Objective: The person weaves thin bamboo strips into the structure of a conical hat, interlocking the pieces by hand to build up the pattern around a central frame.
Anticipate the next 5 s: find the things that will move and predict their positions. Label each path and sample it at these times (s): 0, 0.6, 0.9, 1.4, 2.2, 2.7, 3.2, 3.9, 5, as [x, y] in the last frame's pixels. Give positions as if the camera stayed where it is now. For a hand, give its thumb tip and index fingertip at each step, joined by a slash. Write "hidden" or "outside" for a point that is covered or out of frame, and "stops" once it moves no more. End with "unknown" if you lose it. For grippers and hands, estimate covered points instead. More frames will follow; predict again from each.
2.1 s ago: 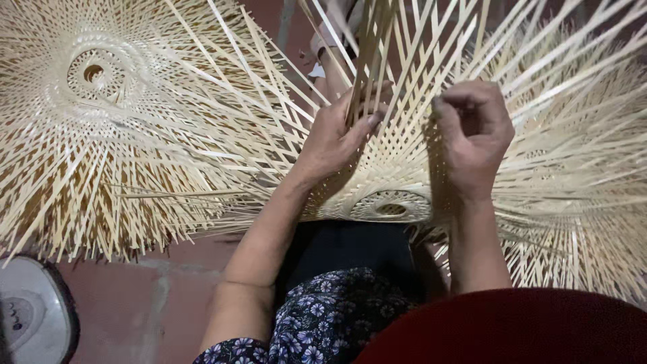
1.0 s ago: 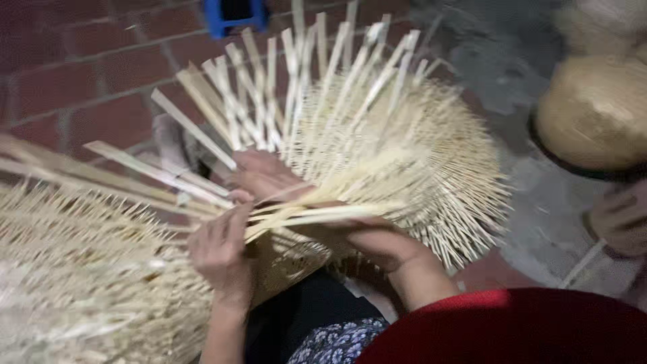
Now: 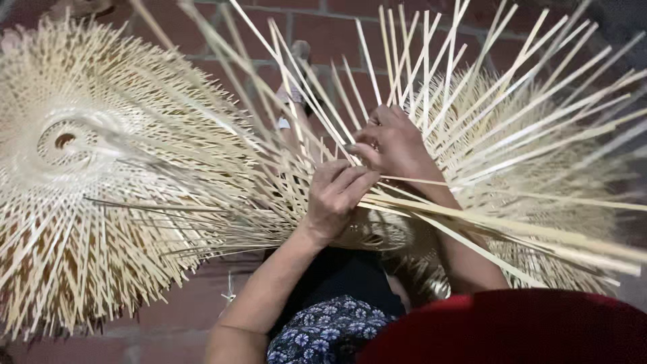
partly woven bamboo hat with long loose strips: [384, 202] [371, 203] [372, 197] [363, 198] [367, 192] [355, 182] [403, 43] [344, 169] [336, 175]
left hand: [374, 181]/[371, 171] [369, 179]/[362, 175] [356, 169]/[346, 164] [356, 169]/[352, 166] [353, 171]/[350, 166] [327, 177]/[301, 148] outside [330, 149]/[327, 135] [312, 145]/[294, 142]
right hand: [352, 153]/[359, 144] [346, 155]/[346, 138] [372, 148]/[370, 142] [339, 143]/[343, 118] [340, 148]/[343, 135] [356, 121]/[355, 121] [437, 3]/[433, 7] [361, 108]/[359, 108] [350, 113]/[347, 108]

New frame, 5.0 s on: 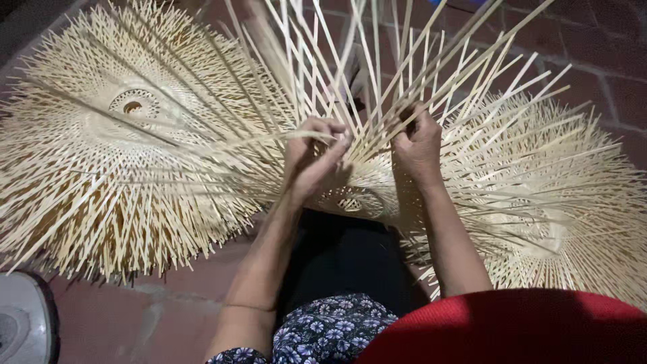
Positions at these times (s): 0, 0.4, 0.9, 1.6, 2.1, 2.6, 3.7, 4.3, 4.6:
partly woven bamboo hat with long loose strips: [369, 177] [378, 181] [384, 190] [384, 185] [386, 189] [383, 183] [388, 188] [389, 192] [385, 181]
left hand: [352, 143]/[335, 138] [382, 159]/[372, 142] [383, 160]/[382, 156] [374, 161]/[379, 143] [389, 169]/[389, 158] [375, 151]/[369, 149] [391, 166]/[392, 159] [397, 168]/[397, 162] [377, 150]/[376, 148]
right hand: [395, 119]/[392, 114] [393, 123]/[396, 112] [377, 151]/[383, 136] [398, 116]/[397, 108] [375, 143]/[376, 121] [441, 162]/[422, 159] [406, 127]/[424, 100] [386, 140]/[393, 117] [440, 157]/[419, 146]

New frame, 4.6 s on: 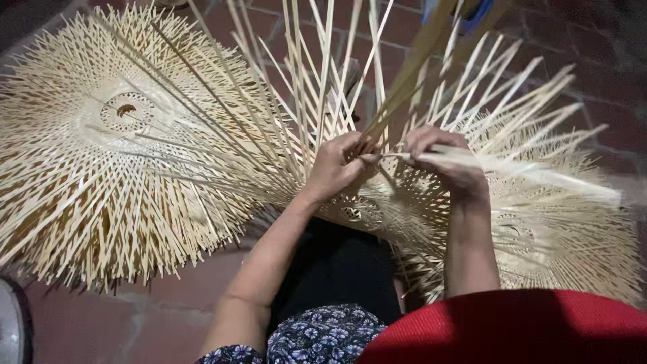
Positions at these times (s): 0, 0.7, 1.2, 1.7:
partly woven bamboo hat with long loose strips: [382, 187] [387, 191] [374, 177] [386, 189]
left hand: [374, 156]/[373, 154] [379, 165]/[385, 153] [356, 140]/[339, 136] [389, 166]/[377, 137]
right hand: [437, 164]/[417, 153] [390, 141]/[400, 113] [409, 131]/[406, 128] [419, 133]/[417, 141]

